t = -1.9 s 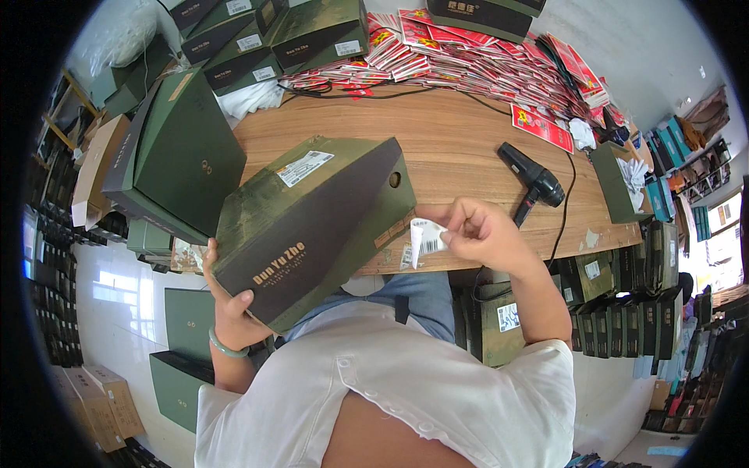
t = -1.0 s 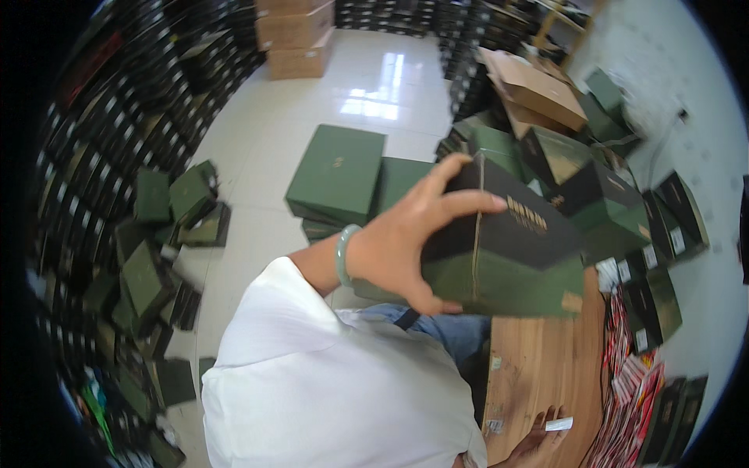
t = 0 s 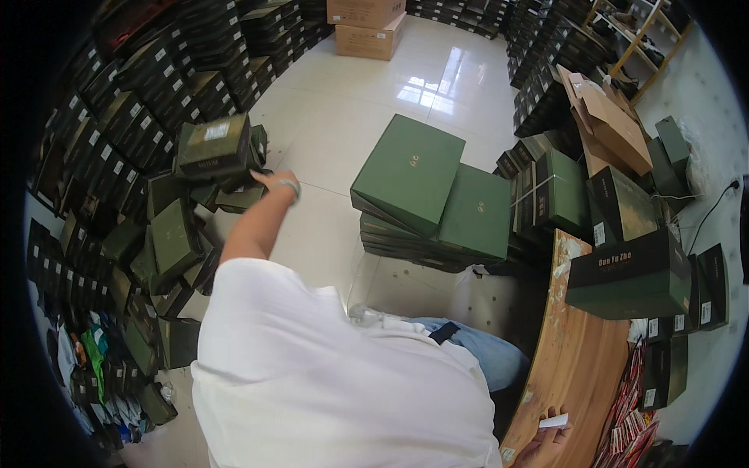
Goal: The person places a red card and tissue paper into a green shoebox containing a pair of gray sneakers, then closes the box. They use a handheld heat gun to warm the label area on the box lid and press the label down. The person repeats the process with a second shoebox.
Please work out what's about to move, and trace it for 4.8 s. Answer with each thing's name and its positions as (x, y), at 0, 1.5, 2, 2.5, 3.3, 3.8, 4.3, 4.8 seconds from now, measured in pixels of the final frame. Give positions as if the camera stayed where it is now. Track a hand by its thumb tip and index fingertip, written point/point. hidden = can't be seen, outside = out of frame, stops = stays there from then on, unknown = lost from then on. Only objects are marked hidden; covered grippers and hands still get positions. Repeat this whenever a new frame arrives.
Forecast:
white barcode sticker: (554, 421) outside (606, 467) outside (606, 466) (607, 466) (612, 466) (600, 463)
green and black shoebox: (630, 276) (636, 335) (597, 419) (599, 415) stops
left hand: (285, 189)/(283, 185) (636, 340)/(684, 338) (600, 428)/(640, 439) (594, 446)/outside (593, 449)/(613, 459) (592, 448)/(604, 465) (591, 443)/(629, 444) (592, 442)/(633, 445)
right hand: (553, 423)/(562, 412) outside (613, 464)/outside (609, 463)/outside (622, 462)/outside (627, 467)/outside (582, 456)/(621, 453) (582, 466)/outside

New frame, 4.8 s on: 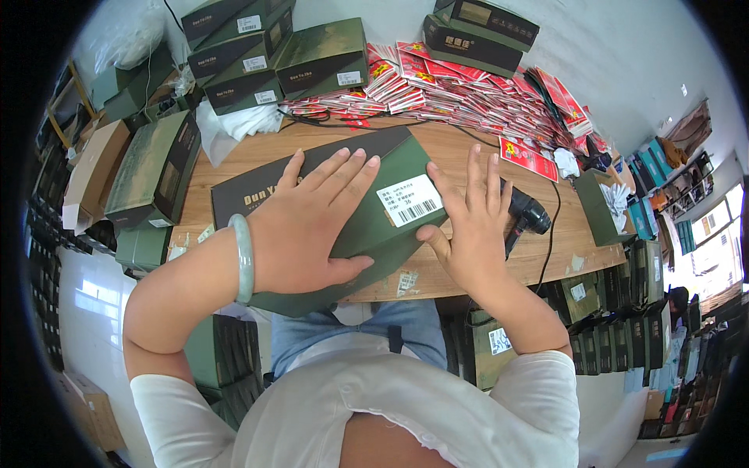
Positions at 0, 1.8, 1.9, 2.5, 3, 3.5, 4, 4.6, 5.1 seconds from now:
white barcode sticker: (410, 200) (411, 206) (411, 205) (414, 212) (412, 209) (412, 209) (415, 210) (419, 213) (426, 217)
left hand: (353, 260)/(371, 164) (350, 265)/(337, 211) (349, 265)/(336, 213) (352, 273)/(341, 222) (349, 270)/(338, 219) (349, 269)/(341, 213) (352, 270)/(367, 199) (357, 274)/(403, 231) (375, 303)/(421, 246)
right hand: (409, 236)/(432, 168) (412, 174)/(405, 140) (415, 182)/(404, 142) (447, 214)/(418, 161) (454, 218)/(415, 157) (455, 218)/(413, 155) (460, 212)/(415, 158) (452, 205)/(421, 163) (461, 218)/(441, 170)

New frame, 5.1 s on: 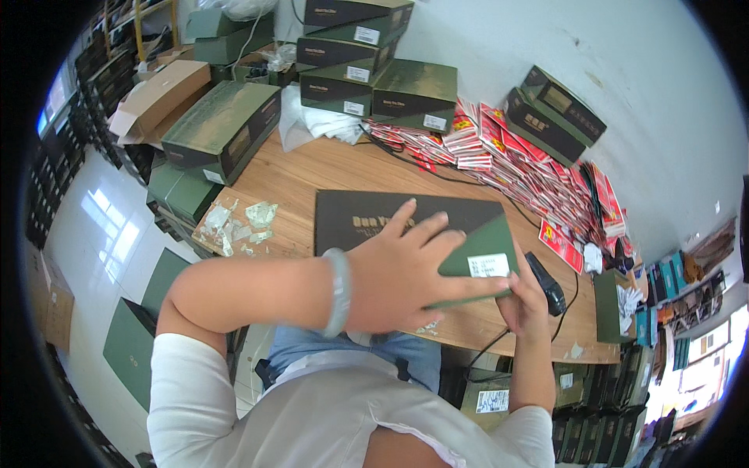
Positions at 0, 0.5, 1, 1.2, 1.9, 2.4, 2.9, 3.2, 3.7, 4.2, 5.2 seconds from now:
white barcode sticker: (488, 268) (199, 141) stops
green and black shoebox: (415, 243) (412, 290) (371, 246) (370, 250) (368, 229) (338, 175) (220, 103) (215, 103) (214, 90) stops
left hand: (431, 325)/(489, 288) (362, 349)/(331, 254) (322, 286)/(332, 239) (313, 278)/(325, 244) (260, 230)/(244, 213) (260, 236)/(246, 217) unknown
right hand: (515, 277)/(504, 234) (528, 330)/(512, 300) (482, 306)/(460, 282) (477, 301)/(456, 288) (421, 285)/(458, 267) (405, 199)/(389, 200) (228, 86)/(240, 103) (219, 88)/(228, 106) (272, 184)/(287, 171) (390, 277)/(395, 258) (386, 282)/(390, 269)

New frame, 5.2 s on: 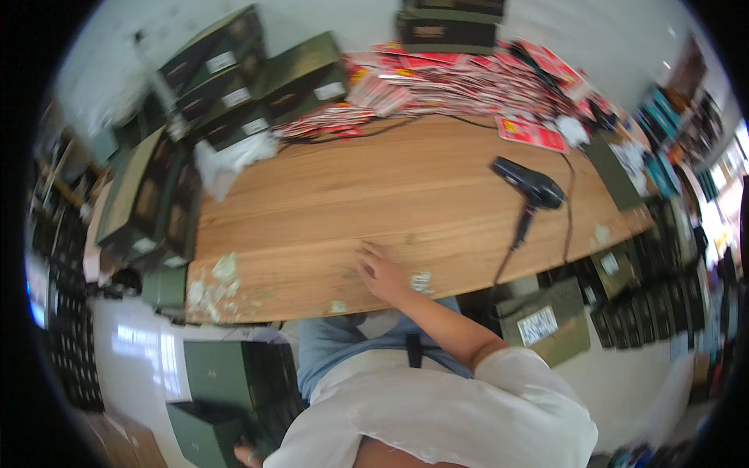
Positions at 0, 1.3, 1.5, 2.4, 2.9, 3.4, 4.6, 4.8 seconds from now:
empty green shoebox: (208, 433) (331, 259) (334, 261) (307, 227) (311, 241) (257, 229) (270, 227) (273, 218)
green shoebox with shipping label and sneakers: (543, 324) (543, 324) (543, 324) (543, 324) (543, 324) (543, 324) (548, 333) (551, 337)
left hand: (236, 431)/(231, 433) (242, 266)/(255, 267) (240, 286)/(258, 282) (256, 308)/(245, 281) (242, 309)/(238, 291) (188, 289)/(188, 280) (275, 268)/(273, 247) (279, 262)/(279, 244)
right hand: (362, 266)/(360, 252) (430, 253)/(406, 255) (429, 262)/(415, 265) (321, 156)/(340, 118) (305, 203)/(319, 186) (465, 306)/(473, 294) (530, 372)/(522, 367) (538, 377)/(532, 372)

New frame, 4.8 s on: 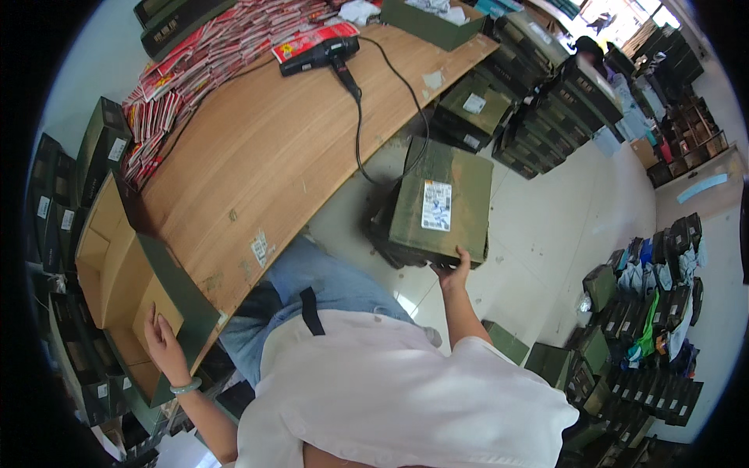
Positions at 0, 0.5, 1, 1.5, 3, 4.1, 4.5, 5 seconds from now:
empty green shoebox: (138, 292) (136, 292) (128, 306) (122, 310) (122, 310) (130, 322) (145, 290) (125, 292)
green shoebox with shipping label and sneakers: (441, 202) (489, 197) (363, 121) (257, 186) (222, 180) (232, 141) stops
white patterned tissue paper: hidden hidden hidden hidden hidden outside (57, 127) (80, 173)
left hand: (162, 323)/(154, 309) (201, 329)/(185, 321) (206, 363)/(184, 351) (201, 329)/(171, 311) (230, 286)/(219, 283) (178, 363)/(160, 359) (221, 310)/(210, 305) (166, 295)/(113, 246)
right hand: (459, 246)/(454, 244) (526, 251)/(514, 238) (450, 150)/(432, 143) (294, 113)/(298, 120) (298, 161)/(289, 152) unknown

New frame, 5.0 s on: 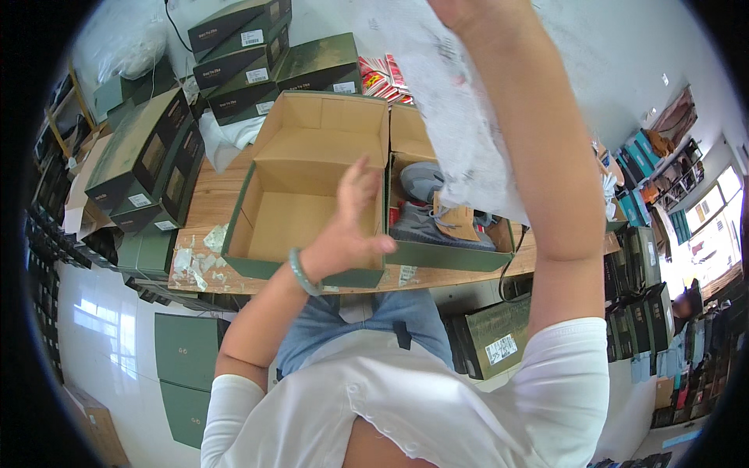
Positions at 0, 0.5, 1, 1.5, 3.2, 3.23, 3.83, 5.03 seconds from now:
white patterned tissue paper: (456, 117) (393, 132) (319, 173) (304, 192) (319, 188) stops
left hand: (399, 246)/(363, 161) (333, 194)/(342, 183) (259, 184)/(257, 181) (254, 182)/(255, 194) (263, 220)/(258, 215) (263, 221)/(258, 214) (272, 235)/(272, 213) (285, 243)/(289, 223)
right hand: outside outside (369, 78)/(380, 75) (352, 171)/(374, 164) (365, 224)/(363, 206) (364, 225)/(362, 204) (362, 245)/(356, 204) (332, 259)/(349, 246)

